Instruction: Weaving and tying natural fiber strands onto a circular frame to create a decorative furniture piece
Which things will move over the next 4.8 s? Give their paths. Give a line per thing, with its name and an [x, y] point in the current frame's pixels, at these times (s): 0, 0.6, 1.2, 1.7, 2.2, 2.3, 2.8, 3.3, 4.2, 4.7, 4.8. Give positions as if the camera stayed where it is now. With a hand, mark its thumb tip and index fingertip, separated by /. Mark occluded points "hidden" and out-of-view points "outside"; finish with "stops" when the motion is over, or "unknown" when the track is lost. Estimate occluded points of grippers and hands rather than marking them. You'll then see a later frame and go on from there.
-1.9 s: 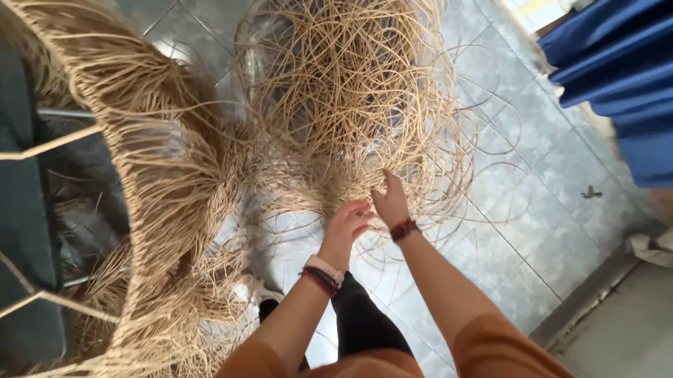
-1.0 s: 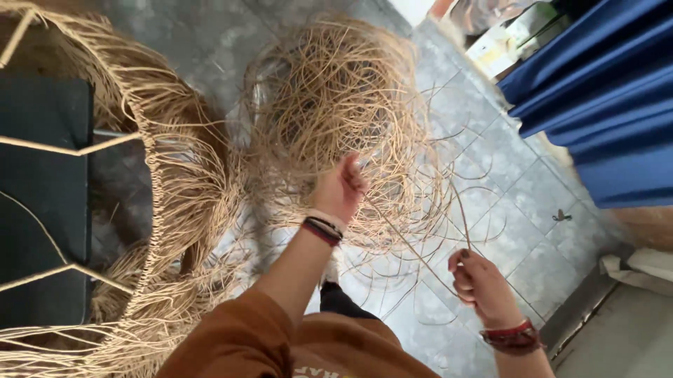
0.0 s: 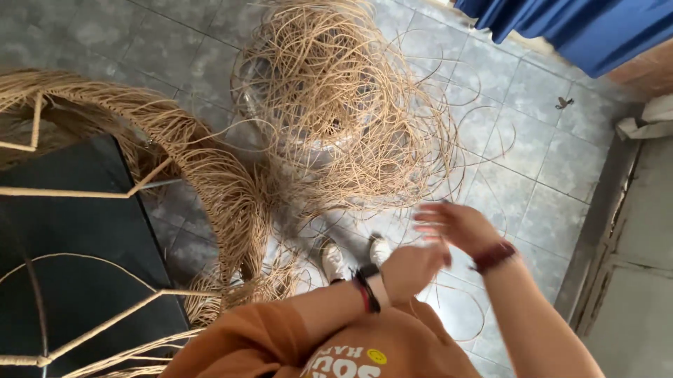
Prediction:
small bunch of tan fiber strands: [450, 202] [454, 240] [413, 152] [453, 125] [535, 88] [504, 107] [514, 162] [484, 147] [498, 152] [491, 159] [493, 153]
left hand: [446, 254]/[444, 255] [376, 158]/[384, 161] [388, 169]/[393, 166] [397, 104]/[399, 103] [430, 61]/[429, 66] [449, 86]/[462, 109] [448, 43]/[453, 57] [444, 118]/[453, 133] [450, 100]/[461, 117] [428, 53]/[434, 61] [439, 75]/[436, 104]
right hand: [434, 215]/[419, 206] [464, 242]/[443, 248] [416, 154]/[403, 160] [473, 127]/[466, 140] [523, 105]/[508, 121] [504, 112]/[489, 130] [505, 179]/[479, 191] [482, 158]/[478, 183] [486, 169]/[463, 168] [477, 177]/[455, 185] [479, 164]/[453, 160]

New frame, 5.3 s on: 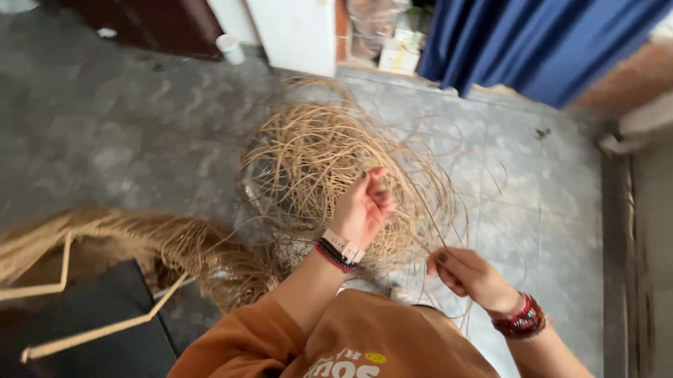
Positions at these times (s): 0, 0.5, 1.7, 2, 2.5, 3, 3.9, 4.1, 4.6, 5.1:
small bunch of tan fiber strands: [435, 231] [430, 180] [384, 314] [313, 340] [390, 335] outside outside outside outside outside
left hand: [378, 178]/[387, 182] [441, 265]/[431, 242] [354, 311]/[371, 303] [322, 333]/[335, 331] [393, 362]/[376, 344] outside outside outside outside outside
right hand: [440, 249]/[430, 273] [430, 200]/[418, 216] [417, 318]/[416, 329] [422, 304]/[428, 313] [405, 319]/[403, 313] outside outside outside outside outside

